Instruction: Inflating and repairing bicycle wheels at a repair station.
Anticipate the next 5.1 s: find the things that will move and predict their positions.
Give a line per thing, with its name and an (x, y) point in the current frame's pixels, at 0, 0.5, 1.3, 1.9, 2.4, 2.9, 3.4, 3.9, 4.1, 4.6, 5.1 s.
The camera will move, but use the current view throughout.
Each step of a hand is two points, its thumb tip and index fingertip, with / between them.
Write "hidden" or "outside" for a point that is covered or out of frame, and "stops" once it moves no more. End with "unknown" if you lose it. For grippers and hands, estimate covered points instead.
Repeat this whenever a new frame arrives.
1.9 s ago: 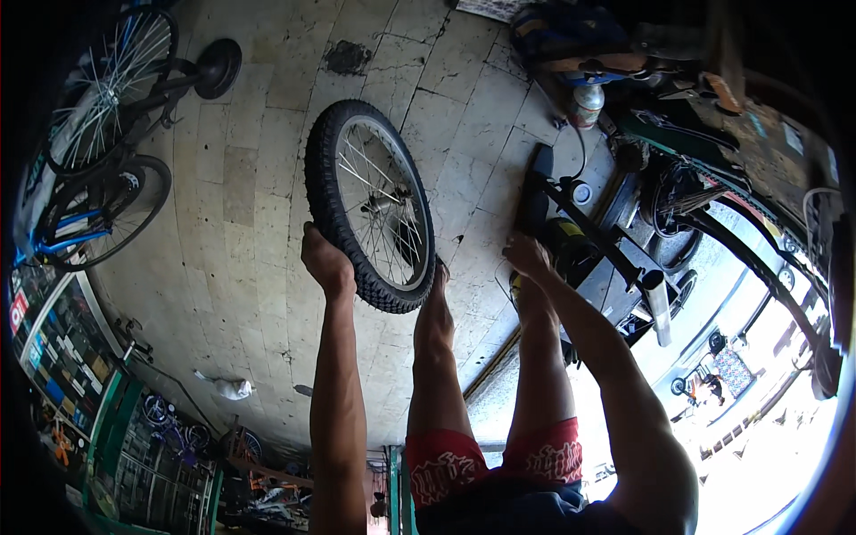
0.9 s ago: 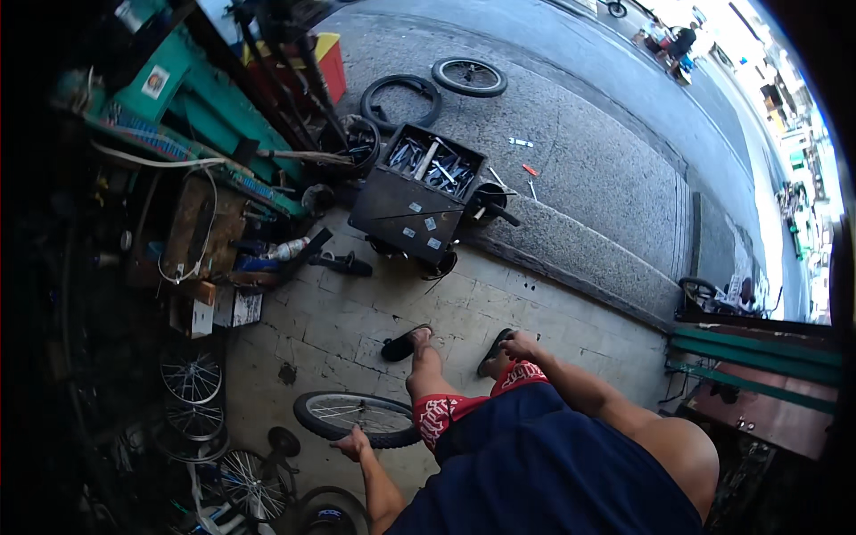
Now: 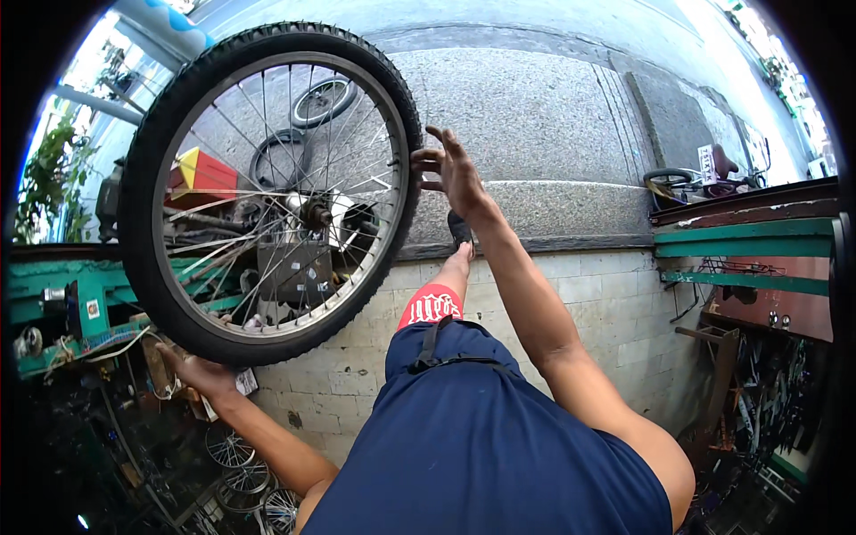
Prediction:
knobby-tire bicycle wheel with silver rim: (274, 197) (444, 116) (406, 69) (377, 128) (375, 152) (368, 152) (374, 168) stops
left hand: (179, 333)/(192, 307) (380, 84)/(387, 113) (389, 47)/(394, 67) (363, 137)/(376, 144) (356, 162)/(367, 164) (342, 159)/(354, 162) stops
right hand: (450, 127)/(423, 132) (461, 131)/(446, 128) (415, 88)/(421, 96) (441, 85)/(447, 88) (409, 149)/(408, 153) (411, 159)/(411, 163) (408, 170)/(404, 173) stops

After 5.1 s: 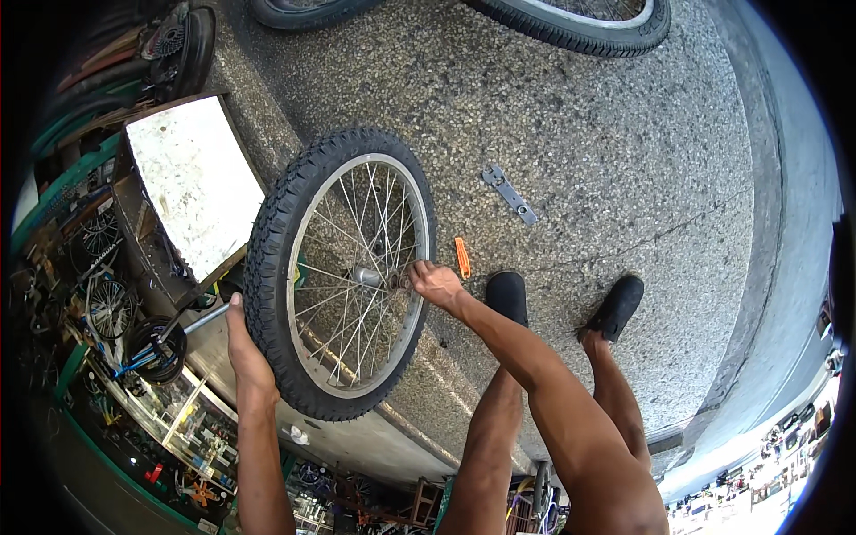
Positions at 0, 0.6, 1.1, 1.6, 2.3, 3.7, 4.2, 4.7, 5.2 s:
knobby-tire bicycle wheel with silver rim: (345, 274) (349, 272) (360, 276) stops
left hand: (232, 300)/(270, 298) (238, 296)/(274, 287) (254, 307)/(294, 296) (256, 301)/(297, 296) (253, 304)/(292, 297) (264, 316)/(299, 301) (260, 310)/(295, 297) stops
right hand: (419, 276)/(415, 267) (414, 272)/(418, 267) (420, 279)/(424, 278) (424, 278)/(424, 270) (415, 270)/(417, 265) (429, 286)/(423, 272) (426, 294)/(422, 268) (426, 293)/(422, 266) (426, 286)/(425, 263)

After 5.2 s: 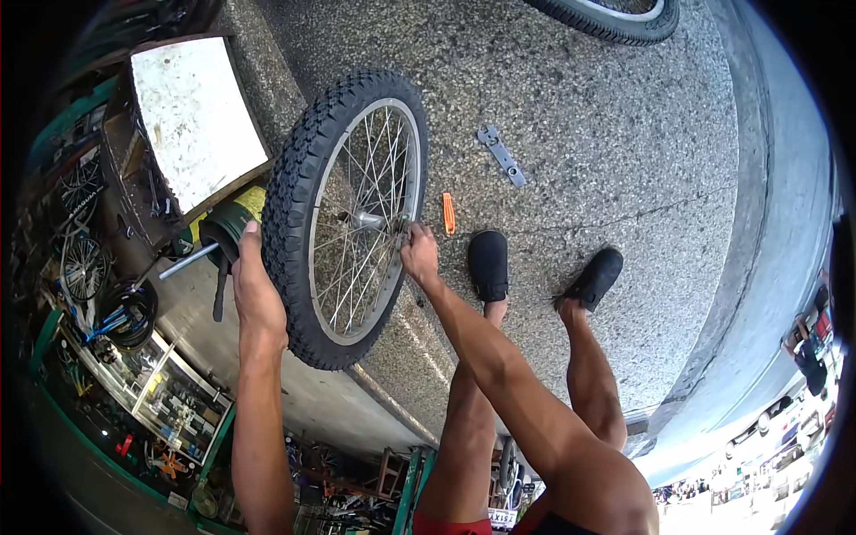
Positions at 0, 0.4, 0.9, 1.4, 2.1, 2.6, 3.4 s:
knobby-tire bicycle wheel with silver rim: (348, 219) (365, 228) (367, 219) (362, 185) (383, 206) (376, 196) (370, 206)
left hand: (247, 229)/(287, 225) (271, 243)/(310, 246) (315, 218)/(337, 252) (302, 230)/(326, 252) (321, 299)/(335, 299) (348, 262)/(320, 257) (299, 237)/(334, 257)
right hand: (410, 239)/(411, 217) (426, 259)/(422, 242) (677, 159)/(683, 131) (528, 22)/outside unknown

